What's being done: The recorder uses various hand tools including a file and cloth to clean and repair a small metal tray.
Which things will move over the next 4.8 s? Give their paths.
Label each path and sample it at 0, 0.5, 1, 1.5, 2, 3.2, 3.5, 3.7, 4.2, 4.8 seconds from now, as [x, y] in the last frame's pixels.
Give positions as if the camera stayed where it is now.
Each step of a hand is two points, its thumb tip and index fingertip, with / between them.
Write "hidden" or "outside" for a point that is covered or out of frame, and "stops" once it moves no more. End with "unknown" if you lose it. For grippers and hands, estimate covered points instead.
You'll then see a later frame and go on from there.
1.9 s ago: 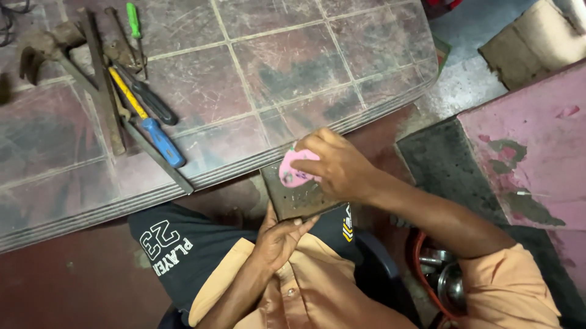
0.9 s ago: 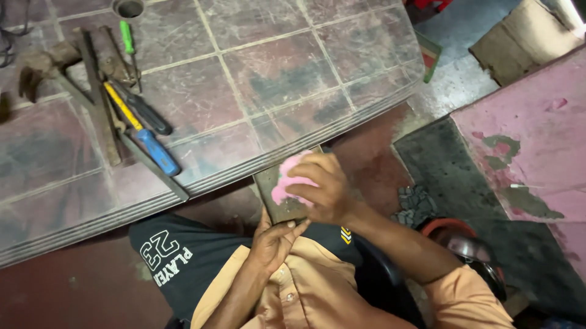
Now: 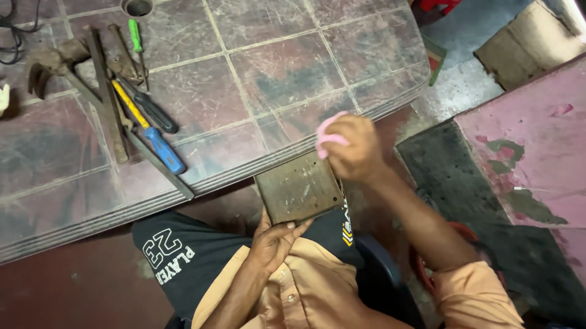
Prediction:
rusty metal tray: [298, 187] [289, 192] [311, 205] [303, 214] [333, 224] outside outside outside outside outside
pink cloth: [330, 135] [294, 180] [311, 66] [281, 146] [369, 99] [346, 63] [348, 57] [345, 58] [313, 56] [160, 22]
left hand: [292, 229]/[279, 190] [294, 227]/[281, 190] [291, 257]/[285, 213] [281, 263]/[278, 218] [293, 267]/[298, 221] outside outside outside [159, 40]/outside [95, 8]/outside
right hand: [325, 148]/[322, 145] [298, 189]/[288, 174] [313, 59]/[311, 44] [290, 154]/[275, 147] [367, 94]/[367, 75] [349, 62]/[348, 47] [349, 57]/[350, 42] [347, 57]/[347, 41] [307, 64]/[321, 30] [175, 55]/[154, 50]

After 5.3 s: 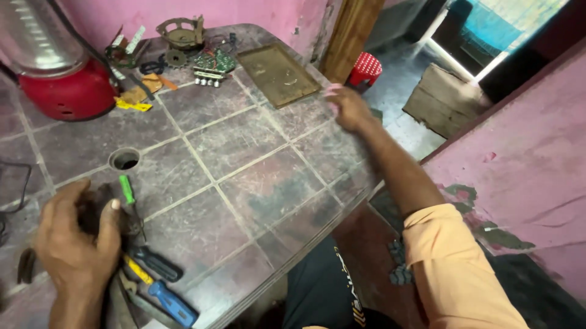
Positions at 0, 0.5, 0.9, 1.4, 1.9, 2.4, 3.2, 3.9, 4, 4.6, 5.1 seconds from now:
pink cloth: [331, 95] [202, 208] [344, 113] [291, 126] [159, 179] [233, 123] [327, 129] [218, 288] [204, 299] [332, 232] [455, 169]
left hand: [113, 203]/[86, 188] [129, 215]/[102, 196] [121, 215]/[103, 200] [115, 221]/[95, 208] [108, 230]/[87, 212] [112, 231]/[91, 212] [117, 237]/[103, 224] [122, 237]/[106, 231] [116, 237]/[106, 223] [124, 231]/[110, 216] [125, 237]/[112, 227]
right hand: [333, 105]/[324, 100] [217, 248]/[187, 244] [348, 129]/[332, 124] [303, 126]/[295, 119] [148, 169]/[128, 162] [213, 128]/[214, 108] [333, 125]/[326, 108] [237, 293]/[221, 281] outside/[198, 314] [332, 261]/[336, 249] [450, 165]/[457, 156]

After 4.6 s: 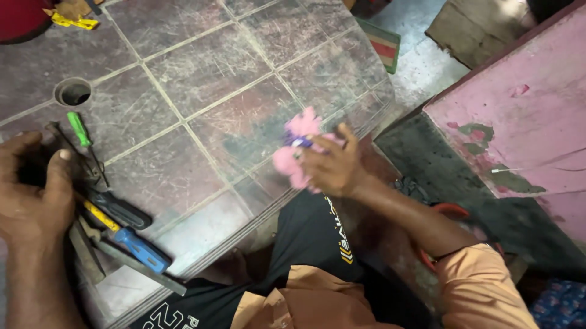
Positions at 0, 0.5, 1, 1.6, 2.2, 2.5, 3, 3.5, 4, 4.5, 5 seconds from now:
pink cloth: [300, 149] [432, 75] [219, 207] [276, 189] [400, 95] [272, 189] [256, 203] [347, 118] [238, 160] [279, 104] [386, 60]
left hand: [63, 159]/[40, 144] [69, 167]/[49, 157] [57, 177]/[39, 165] [68, 185]/[49, 171] [68, 186]/[51, 174] [65, 185]/[46, 171] [63, 184]/[49, 172] [66, 171]/[45, 159] [63, 159]/[47, 146] [64, 148]/[46, 134] [74, 162]/[56, 157]
right hand: [301, 177]/[305, 165] [427, 70]/[435, 60] [241, 245]/[232, 243] [287, 213]/[288, 212] [390, 104]/[391, 105] [281, 227]/[278, 226] [277, 236]/[266, 229] [358, 149]/[357, 146] [260, 212]/[246, 196] [298, 149]/[280, 127] [389, 44]/[387, 35]

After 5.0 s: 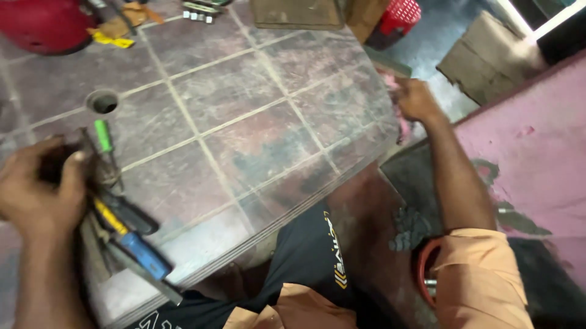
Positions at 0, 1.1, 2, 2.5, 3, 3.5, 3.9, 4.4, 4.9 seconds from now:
pink cloth: [396, 102] [166, 57] [263, 59] [102, 117] [74, 106] outside [30, 60] outside outside
small green screwdriver: [105, 141] [105, 141] [105, 141] [105, 141] [105, 141] [105, 141] [66, 147] [10, 156] [6, 149]
left hand: [75, 161]/[59, 154] [42, 165]/[20, 155] outside outside outside outside outside outside outside
right hand: [401, 89]/[401, 79] [159, 99]/[158, 56] [259, 61]/[261, 36] [129, 142]/[102, 130] [75, 122]/[54, 98] outside [20, 87]/[3, 53] outside outside

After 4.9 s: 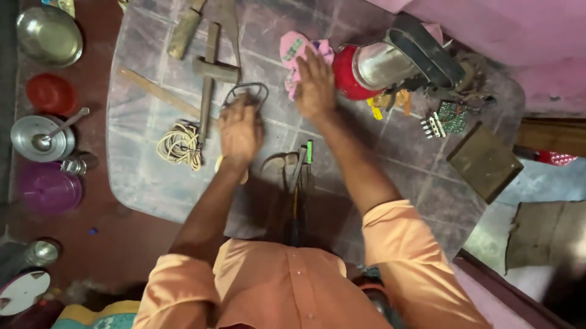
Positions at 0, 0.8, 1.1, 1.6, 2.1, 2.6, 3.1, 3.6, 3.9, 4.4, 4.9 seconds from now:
pink cloth: [302, 58] [270, 104] [360, 119] [320, 108] outside [390, 147] [361, 122] [413, 193] [437, 204] [453, 214] [453, 212]
small board with silver knobs: [433, 126] [433, 126] [433, 126] [433, 126] [433, 126] [433, 126] [433, 126] [433, 126] [433, 126] [432, 161] [415, 145]
yellow plastic strip: [375, 109] [375, 109] [375, 109] [375, 109] [375, 109] [375, 109] [375, 109] [375, 109] [375, 109] [421, 171] [407, 168]
crumpled tan scrap: [393, 99] [393, 99] [393, 99] [393, 99] [393, 99] [393, 99] [393, 99] [393, 99] [393, 99] [416, 150] [410, 174]
left hand: [257, 124]/[252, 103] [248, 117]/[238, 108] [251, 120]/[240, 107] [259, 127]/[244, 104] [270, 128]/[244, 101] [271, 132]/[251, 103] [270, 145]/[255, 108] [270, 142]/[251, 104] [377, 172]/[383, 158] [435, 163]/[471, 151] [424, 163]/[433, 143]
right hand: [302, 79]/[298, 54] [284, 137]/[272, 134] [353, 142]/[350, 130] [330, 123]/[332, 102] [271, 41]/[272, 4] [372, 172]/[378, 155] [356, 137]/[358, 116] [405, 210]/[408, 205] [432, 214]/[438, 211] [447, 216]/[453, 220] [447, 217]/[452, 220]

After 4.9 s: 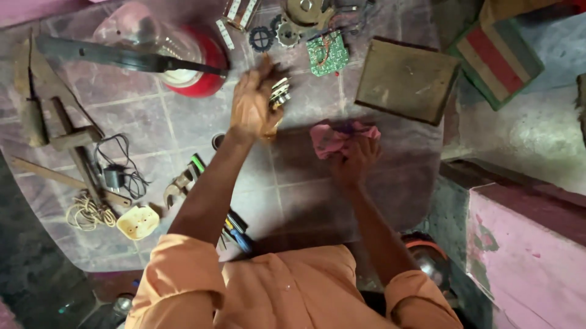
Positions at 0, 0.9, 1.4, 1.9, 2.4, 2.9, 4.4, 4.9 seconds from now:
pink cloth: [342, 139] [238, 58] [273, 123] [249, 115] [353, 143] [318, 120] [387, 164] [359, 179]
small board with silver knobs: [279, 92] [221, 133] [222, 105] [191, 118] [222, 113] [250, 108] stops
yellow plastic strip: [281, 121] [230, 142] [230, 117] [201, 127] [234, 125] [262, 123] [254, 140] [287, 155]
crumpled tan scrap: [270, 131] [242, 166] [241, 141] [219, 150] [243, 141] [264, 134] [233, 143] [270, 141]
left hand: [277, 111]/[270, 86] [223, 142]/[210, 127] [223, 117]/[205, 101] [200, 122]/[177, 107] [270, 118]/[268, 92] [289, 164]/[294, 138] [275, 180]/[262, 155] [277, 187]/[273, 180]
right hand: [340, 148]/[345, 148] [253, 79]/[242, 61] [282, 132]/[274, 124] [239, 152]/[231, 133] [347, 152]/[347, 146] [308, 122]/[306, 106] [360, 187]/[365, 174] [299, 173]/[304, 152]

